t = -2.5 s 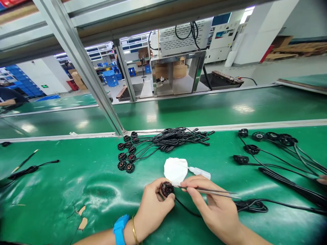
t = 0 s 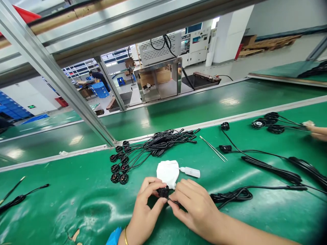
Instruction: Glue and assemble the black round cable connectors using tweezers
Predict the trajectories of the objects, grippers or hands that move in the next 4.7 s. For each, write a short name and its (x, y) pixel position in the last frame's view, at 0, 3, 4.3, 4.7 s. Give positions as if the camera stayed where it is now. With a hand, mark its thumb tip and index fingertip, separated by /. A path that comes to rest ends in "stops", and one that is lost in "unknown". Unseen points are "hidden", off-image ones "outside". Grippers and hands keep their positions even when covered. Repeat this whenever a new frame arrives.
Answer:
black round connector with cable: (163, 192) outside hidden hidden
right hand: (172, 198)/(173, 202) outside (151, 226)/(145, 215) unknown

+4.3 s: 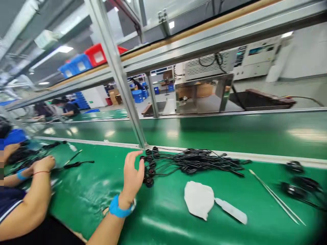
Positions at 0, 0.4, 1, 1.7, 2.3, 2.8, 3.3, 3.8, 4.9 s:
black round connector with cable: (143, 160) (140, 160) (138, 171) (132, 166) (178, 210) (188, 221) (184, 212) (189, 215) (190, 221)

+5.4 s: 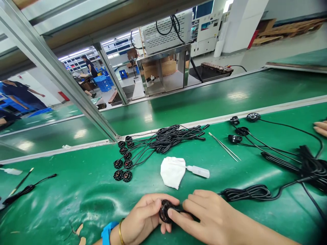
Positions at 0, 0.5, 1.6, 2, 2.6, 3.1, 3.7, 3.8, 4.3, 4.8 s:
black round connector with cable: (166, 212) (166, 207) (167, 203) (168, 202) (171, 203) (173, 202) (166, 202) (166, 202) (169, 205) (169, 205)
left hand: (164, 199)/(178, 203) (162, 200)/(174, 197) (165, 207)/(169, 191) (166, 205)/(171, 190) (168, 203)/(175, 190) (170, 206)/(175, 189) (172, 200)/(174, 196) (173, 203)/(173, 191) (174, 210)/(173, 188) (175, 209)/(174, 188)
right hand: (182, 218)/(170, 209) (184, 206)/(181, 208) (188, 211)/(186, 217) (186, 205)/(190, 215) (187, 207)/(189, 218) (185, 204)/(186, 213) (180, 206)/(176, 206) (182, 203)/(181, 210) (183, 206)/(183, 215) (184, 204)/(182, 212)

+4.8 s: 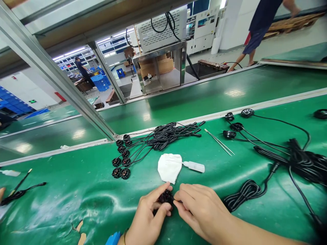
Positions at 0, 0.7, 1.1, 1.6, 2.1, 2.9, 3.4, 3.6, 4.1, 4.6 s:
left hand: (171, 203)/(171, 183) (174, 207)/(173, 187) (163, 198)/(176, 191) (165, 202)/(174, 188) (168, 200)/(173, 187) (168, 199)/(170, 191) (169, 203)/(167, 182) stops
right hand: (180, 198)/(178, 205) (178, 199)/(177, 204) (181, 198)/(177, 201) (183, 206)/(177, 209) (179, 203)/(183, 213) (176, 205)/(171, 203) (179, 200)/(179, 208) (179, 199)/(178, 208) (176, 198)/(176, 197) (178, 197)/(178, 204)

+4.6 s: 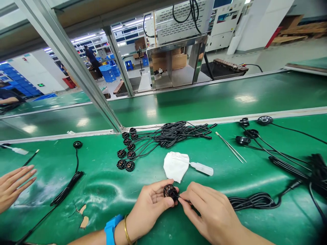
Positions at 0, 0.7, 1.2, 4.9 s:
small translucent glue bottle: (202, 168) (202, 168) (202, 168) (222, 151)
left hand: (177, 200)/(175, 181) (175, 198)/(175, 180) (177, 210)/(175, 192) (175, 203)/(172, 189)
right hand: (185, 196)/(183, 203) (184, 196)/(183, 199) (180, 207)/(181, 211) (210, 144)/(205, 148)

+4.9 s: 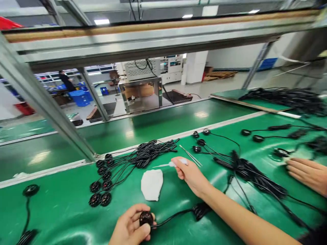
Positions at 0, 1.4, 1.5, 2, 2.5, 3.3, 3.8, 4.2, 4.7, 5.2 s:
black round connector with cable: (146, 220) (141, 214) (141, 214) (139, 212) (140, 213) (143, 215) stops
small translucent glue bottle: (179, 162) (172, 172) (174, 174) (172, 196) (170, 204) (171, 179) (170, 179) (161, 176) stops
left hand: (149, 224)/(149, 211) (145, 216)/(144, 205) (145, 217)/(144, 206) (144, 214)/(141, 205) (143, 215)/(141, 205) (146, 216)/(145, 207) (146, 215)/(145, 207) (145, 215)/(145, 207) (149, 217)/(146, 207) (148, 218)/(147, 206)
right hand: (172, 158)/(171, 162) (167, 171)/(168, 172) (169, 172)/(170, 175) (169, 201)/(168, 195) (166, 213)/(164, 202) (168, 180)/(169, 179) (169, 180)/(168, 171) (162, 194)/(159, 189) (154, 213)/(151, 217) (156, 212)/(152, 219)

